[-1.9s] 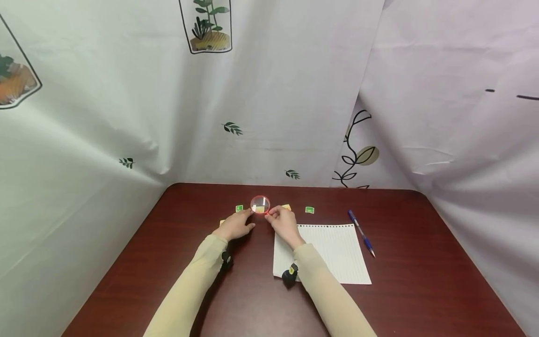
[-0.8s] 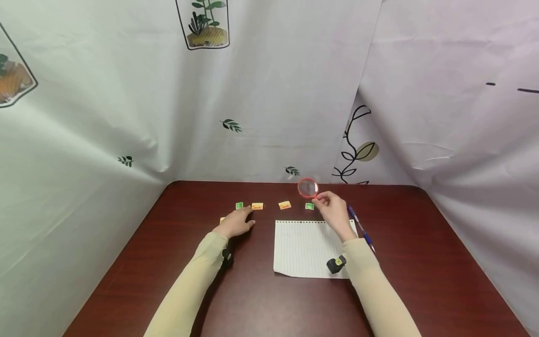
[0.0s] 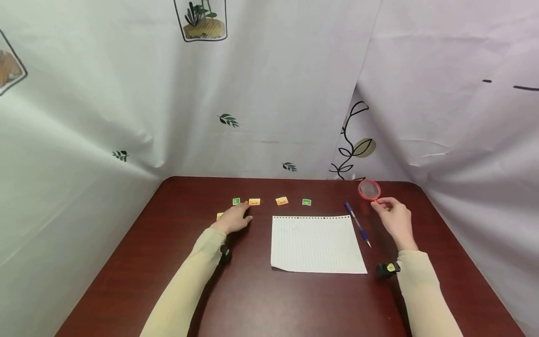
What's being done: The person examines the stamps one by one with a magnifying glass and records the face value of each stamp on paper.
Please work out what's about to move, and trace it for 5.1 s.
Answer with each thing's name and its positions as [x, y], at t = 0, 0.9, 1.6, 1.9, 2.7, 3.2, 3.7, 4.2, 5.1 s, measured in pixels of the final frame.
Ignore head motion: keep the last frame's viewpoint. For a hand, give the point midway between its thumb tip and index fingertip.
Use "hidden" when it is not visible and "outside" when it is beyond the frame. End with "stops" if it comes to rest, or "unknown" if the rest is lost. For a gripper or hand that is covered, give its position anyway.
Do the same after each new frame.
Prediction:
red magnifying glass: [370, 191] [384, 211] [381, 216] stops
right hand: [375, 204] [391, 224] [390, 230] [389, 231] [388, 234] [388, 232] [389, 227] [371, 238] [363, 240]

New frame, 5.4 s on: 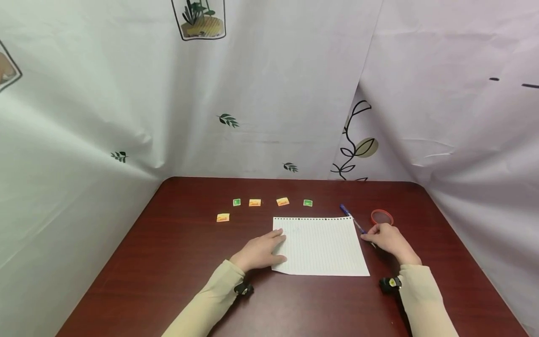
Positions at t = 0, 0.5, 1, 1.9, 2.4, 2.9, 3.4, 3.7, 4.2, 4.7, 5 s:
blue ballpoint pen: [359, 226] [362, 218] [371, 210] [353, 208] [339, 209] [330, 210] stops
right hand: [365, 241] [365, 235] [365, 226] [335, 217] [321, 217] [313, 220] stops

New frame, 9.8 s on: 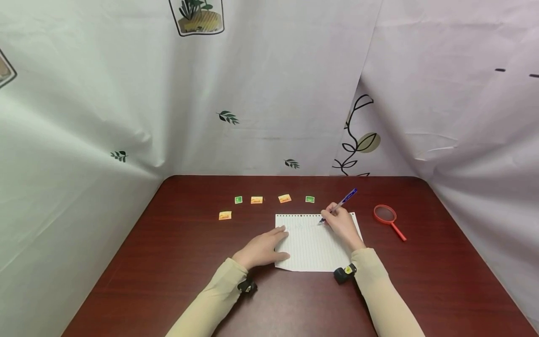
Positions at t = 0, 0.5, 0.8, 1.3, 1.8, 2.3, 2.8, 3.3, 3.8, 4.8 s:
blue ballpoint pen: [338, 207] [335, 207] [336, 207] [337, 207] [337, 207] [339, 207] [339, 206] [339, 207] [340, 207] [350, 196]
right hand: [323, 216] [320, 217] [321, 217] [321, 217] [321, 217] [323, 217] [324, 216] [323, 216] [326, 216] [335, 210]

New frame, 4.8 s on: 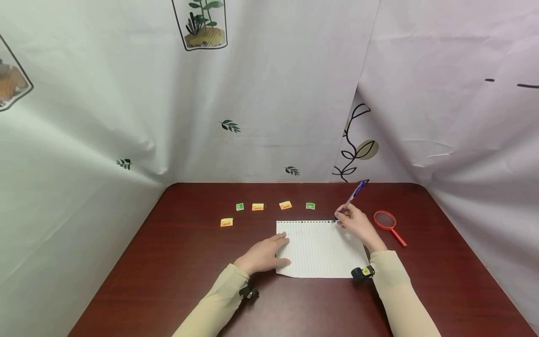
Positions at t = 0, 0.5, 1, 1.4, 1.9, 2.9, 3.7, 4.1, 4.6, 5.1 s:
blue ballpoint pen: [349, 201] [352, 204] [358, 207] [362, 214] [362, 221] [360, 226] stops
right hand: [335, 215] [343, 217] [355, 218] [361, 224] [363, 232] [362, 237] stops

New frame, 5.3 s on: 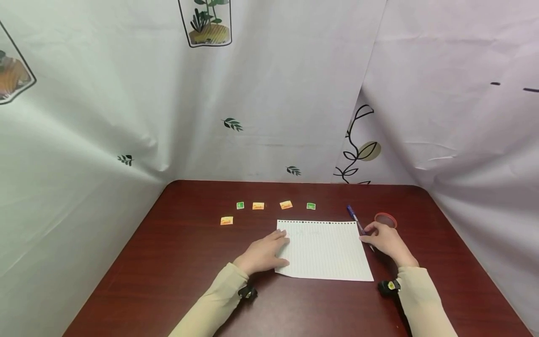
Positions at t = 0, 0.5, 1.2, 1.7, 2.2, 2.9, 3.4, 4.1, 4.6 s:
red magnifying glass: [386, 220] [386, 220] [386, 220] [386, 224] [386, 224] [380, 215] [355, 199] [321, 195] [302, 198]
left hand: [285, 254] [275, 235] [268, 211] [280, 215] [282, 217] stops
right hand: [363, 238] [369, 232] [388, 233] [395, 235] [396, 238] [389, 229] [364, 211] [328, 207] [308, 210]

